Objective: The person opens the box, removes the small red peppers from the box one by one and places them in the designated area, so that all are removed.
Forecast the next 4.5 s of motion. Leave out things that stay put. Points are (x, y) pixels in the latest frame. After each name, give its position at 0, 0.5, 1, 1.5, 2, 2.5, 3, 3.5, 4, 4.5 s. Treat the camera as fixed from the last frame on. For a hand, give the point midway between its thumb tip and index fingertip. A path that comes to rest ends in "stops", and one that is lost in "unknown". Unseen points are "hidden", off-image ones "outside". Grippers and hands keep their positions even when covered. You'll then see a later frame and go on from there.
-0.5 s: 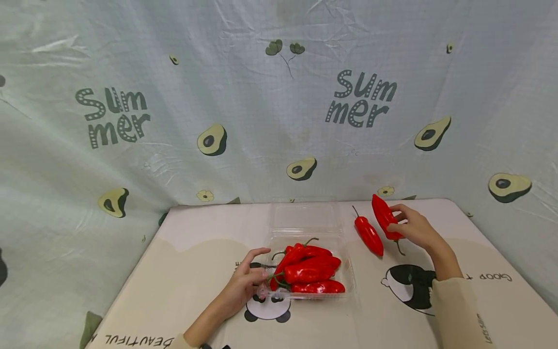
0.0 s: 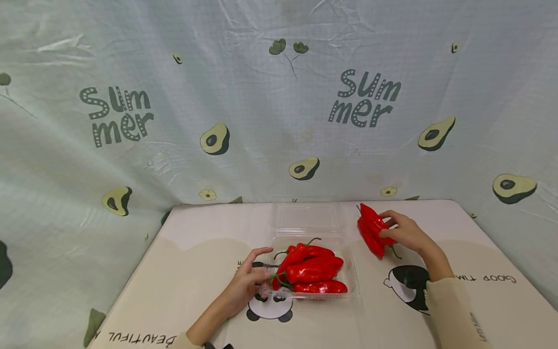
small red pepper: (376, 224) (376, 223) (376, 224) (375, 225) (379, 224) (383, 224) (395, 222) (400, 225) (397, 229) (394, 230)
right hand: (374, 226) (375, 226) (375, 227) (375, 228) (379, 227) (383, 226) (395, 223) (401, 227) (399, 231) (395, 231)

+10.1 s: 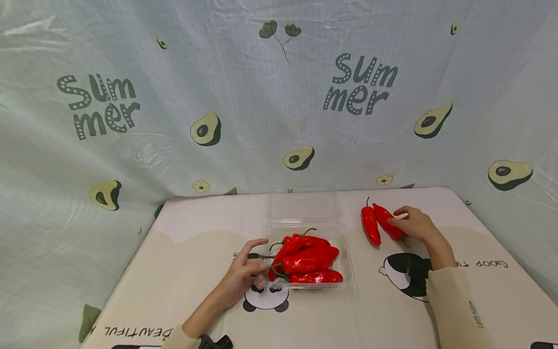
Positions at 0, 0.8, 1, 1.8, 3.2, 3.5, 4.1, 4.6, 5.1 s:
right hand: (390, 218) (387, 213) (387, 213) (384, 212) (381, 212) (380, 213) (377, 214) stops

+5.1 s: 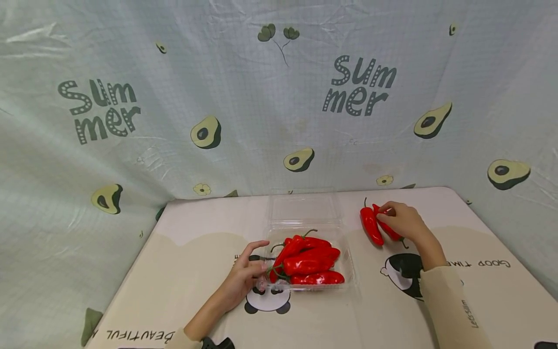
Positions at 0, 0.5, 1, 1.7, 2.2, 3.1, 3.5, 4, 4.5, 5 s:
small red pepper: (311, 262) (311, 262) (311, 262) (311, 262) (311, 262) (310, 263) (311, 264) (312, 265) (311, 253) (325, 234)
right hand: (375, 214) (374, 212) (366, 203) (338, 207) (300, 235) (299, 263) (302, 266) (305, 268) (303, 255) (321, 237)

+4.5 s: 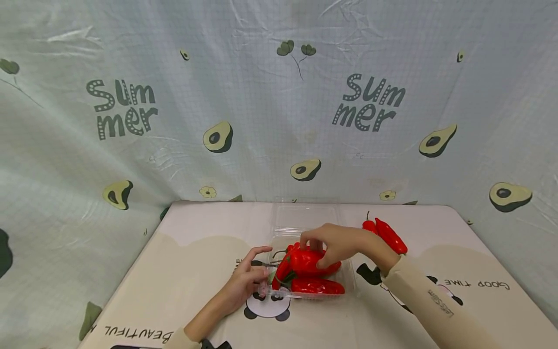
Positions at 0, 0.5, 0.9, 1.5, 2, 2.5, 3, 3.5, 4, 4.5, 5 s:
small red pepper: (314, 261) (329, 243) (358, 240) (383, 232) (394, 228) (401, 227) (406, 226) (415, 221) (423, 217) (423, 217) (419, 219)
right hand: (307, 262) (326, 245) (352, 239) (378, 232) (394, 227) (398, 226) (403, 224) (414, 218) (422, 214) (423, 214) (418, 215)

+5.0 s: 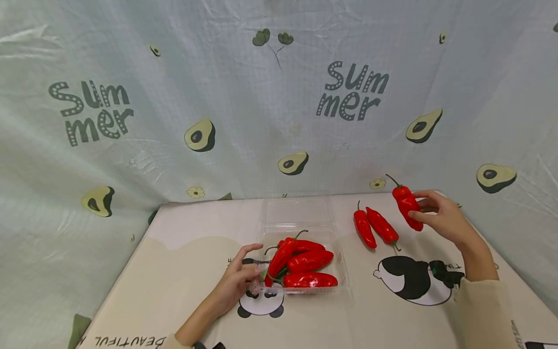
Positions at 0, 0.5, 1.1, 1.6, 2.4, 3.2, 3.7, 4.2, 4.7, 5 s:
small red pepper: (408, 207) (404, 211) (400, 214) (393, 219) (399, 222) (402, 222) (402, 224) stops
right hand: (406, 204) (401, 207) (397, 211) (390, 216) (396, 218) (400, 218) (401, 220) stops

